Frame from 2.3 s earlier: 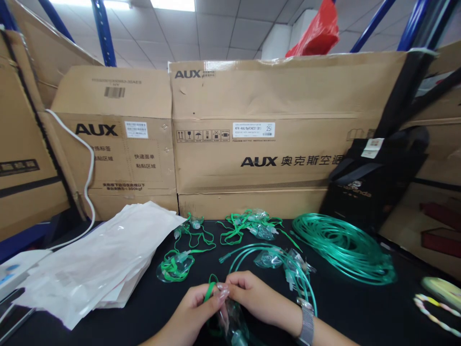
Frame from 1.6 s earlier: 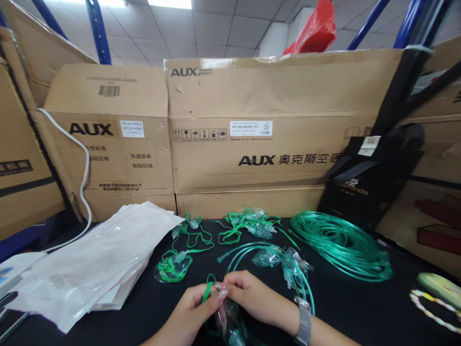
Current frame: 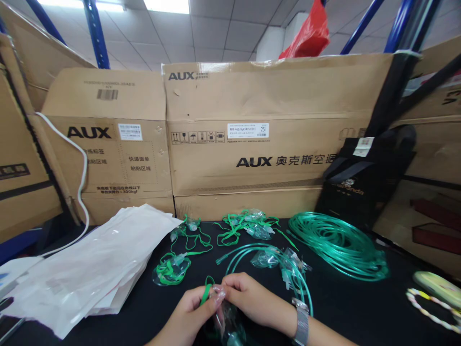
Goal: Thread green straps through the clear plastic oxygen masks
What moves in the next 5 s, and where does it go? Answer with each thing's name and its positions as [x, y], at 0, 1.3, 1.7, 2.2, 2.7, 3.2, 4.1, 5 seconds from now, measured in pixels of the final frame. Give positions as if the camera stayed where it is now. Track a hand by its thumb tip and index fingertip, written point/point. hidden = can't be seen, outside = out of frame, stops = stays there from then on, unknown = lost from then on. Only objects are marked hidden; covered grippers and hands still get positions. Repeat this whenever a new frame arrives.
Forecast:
clear oxygen mask with green strap: [228, 318] [228, 318] [228, 319] [228, 319] [228, 322] [224, 331] [226, 328] [228, 319]
left hand: [225, 291]/[222, 318] [226, 292]/[222, 318] [224, 292]/[222, 320] [224, 293]/[221, 322] [222, 295]/[221, 317] [225, 305]/[228, 328] [225, 300]/[229, 320] [212, 275]/[218, 299]
right hand: [216, 288]/[227, 305] [216, 287]/[227, 303] [217, 288]/[227, 304] [217, 288]/[227, 305] [218, 286]/[226, 301] [215, 300]/[226, 310] [218, 295]/[227, 306] [222, 283]/[227, 295]

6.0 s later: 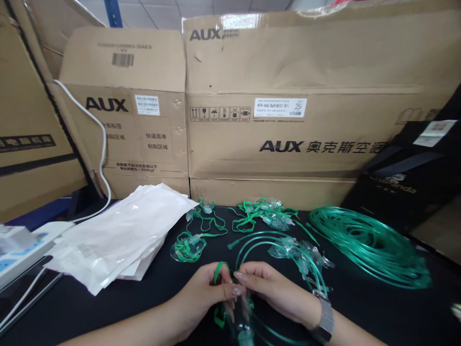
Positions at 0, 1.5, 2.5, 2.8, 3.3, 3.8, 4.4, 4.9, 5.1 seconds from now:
clear oxygen mask with green strap: [240, 309] [247, 305] [246, 303] [244, 304] [248, 301] [246, 299] [247, 303] stops
left hand: [244, 285]/[228, 289] [242, 280]/[243, 286] [242, 280]/[245, 288] [240, 274]/[243, 285] [241, 290]/[240, 279] [237, 276]/[241, 274] [240, 278]/[242, 279] [243, 281]/[242, 281] [243, 285]/[243, 284]
right hand: [237, 274]/[242, 290] [239, 262]/[238, 282] [240, 262]/[236, 284] [238, 263]/[237, 285] [241, 266]/[245, 278] [241, 267]/[242, 277] [240, 266]/[243, 278] [239, 271]/[244, 280] [239, 271]/[243, 283]

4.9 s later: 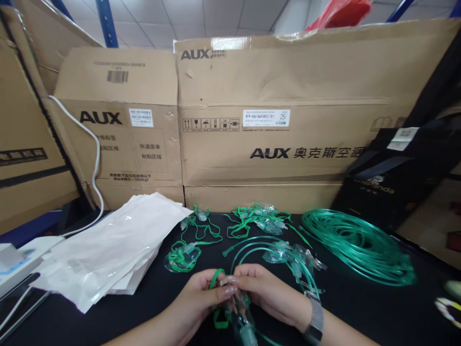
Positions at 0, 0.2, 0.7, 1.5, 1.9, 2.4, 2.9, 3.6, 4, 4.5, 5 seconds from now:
left hand: [236, 287]/[235, 287] [236, 291]/[237, 290] [237, 294]/[238, 291] [237, 295]/[239, 290] [238, 296]/[240, 293] stops
right hand: [232, 277]/[238, 287] [232, 277]/[237, 289] [232, 281]/[238, 293] [230, 281]/[236, 294] [229, 281]/[236, 295] [229, 282]/[236, 295] [230, 284]/[237, 295] stops

